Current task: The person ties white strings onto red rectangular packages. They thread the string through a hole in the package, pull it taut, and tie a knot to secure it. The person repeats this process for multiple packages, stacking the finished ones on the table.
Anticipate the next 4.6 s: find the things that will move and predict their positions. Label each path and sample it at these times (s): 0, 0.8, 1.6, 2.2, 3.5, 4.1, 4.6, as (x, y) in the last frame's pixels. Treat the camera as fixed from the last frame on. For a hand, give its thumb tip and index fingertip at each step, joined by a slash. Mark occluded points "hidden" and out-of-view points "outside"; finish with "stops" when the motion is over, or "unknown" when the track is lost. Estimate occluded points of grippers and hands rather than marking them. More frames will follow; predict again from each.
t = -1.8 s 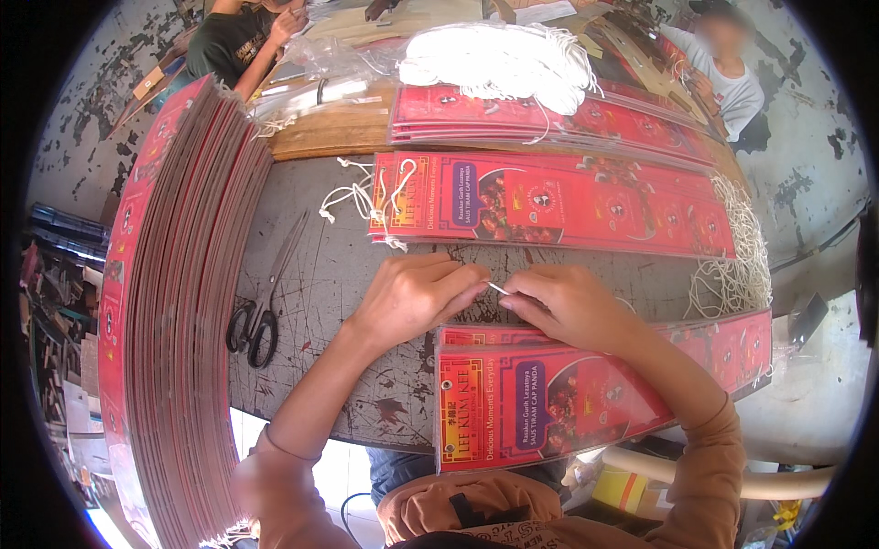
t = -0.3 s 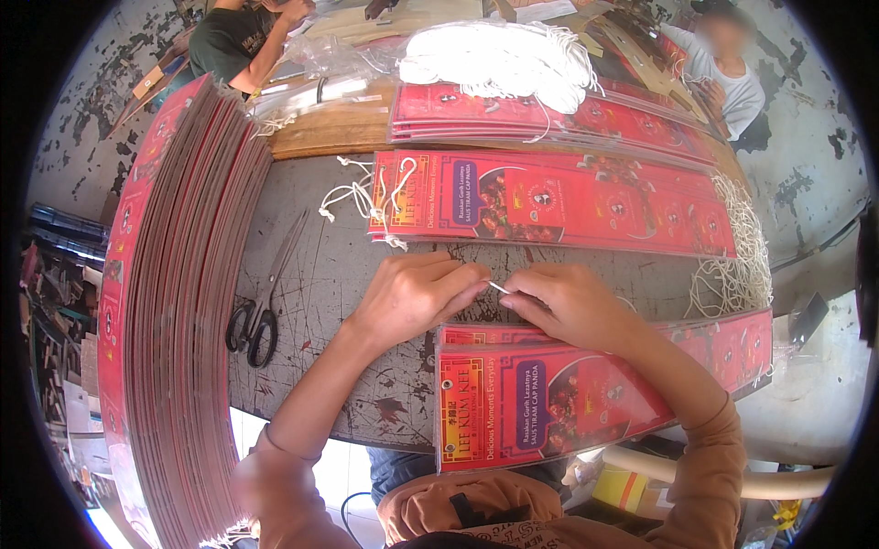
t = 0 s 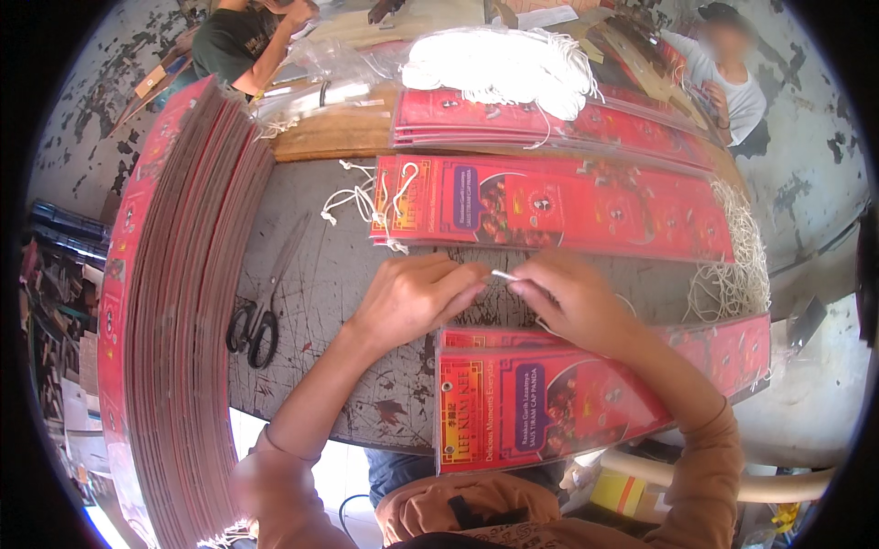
white string: (508, 277) (537, 333) (496, 316) (483, 315) (485, 332) stops
red rectangular package: (604, 398) (610, 390) (609, 334) (608, 332) stops
left hand: (474, 286)/(476, 272) (470, 270)/(483, 278) (476, 296)/(488, 271) (454, 330)/(486, 294) (453, 344)/(478, 331) stops
right hand: (515, 288)/(519, 277) (532, 373)/(542, 333) (498, 313)/(506, 304) (503, 325)/(485, 306) (496, 338)/(492, 320) (483, 348)/(497, 330) (487, 351)/(505, 334)

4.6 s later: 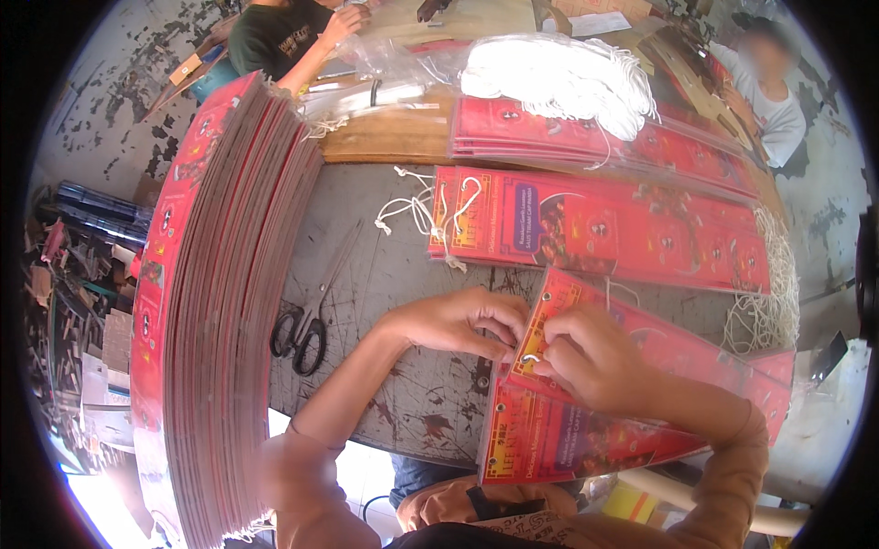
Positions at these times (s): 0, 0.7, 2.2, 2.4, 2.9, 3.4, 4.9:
white string: (534, 358) (543, 361) (589, 406) (563, 394) stops
red rectangular package: (650, 358) (650, 363) (653, 377) (647, 375) stops
left hand: (505, 366)/(525, 355) (508, 331)/(508, 326) (540, 310)/(535, 316) (524, 304)/(527, 311) (529, 295)/(543, 298) (529, 297)/(536, 303) (527, 297)/(535, 304)
right hand: (536, 373)/(556, 359) (532, 383)/(562, 359) (734, 193)/(713, 204) (588, 265)/(572, 245) (565, 295)/(575, 289) (564, 307)/(563, 298) (553, 306)/(554, 297)

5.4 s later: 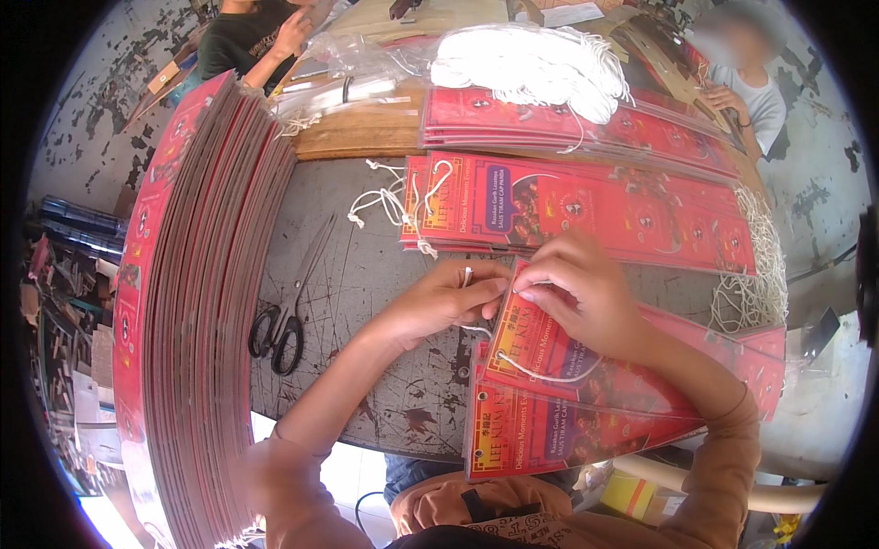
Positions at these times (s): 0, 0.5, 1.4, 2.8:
left hand: (504, 283)/(519, 290) (507, 291)/(513, 295) (506, 304)/(512, 289) (471, 408)/(487, 217)
right hand: (526, 296)/(528, 287) (522, 299)/(524, 290) (520, 320)/(527, 297) (505, 338)/(520, 322)

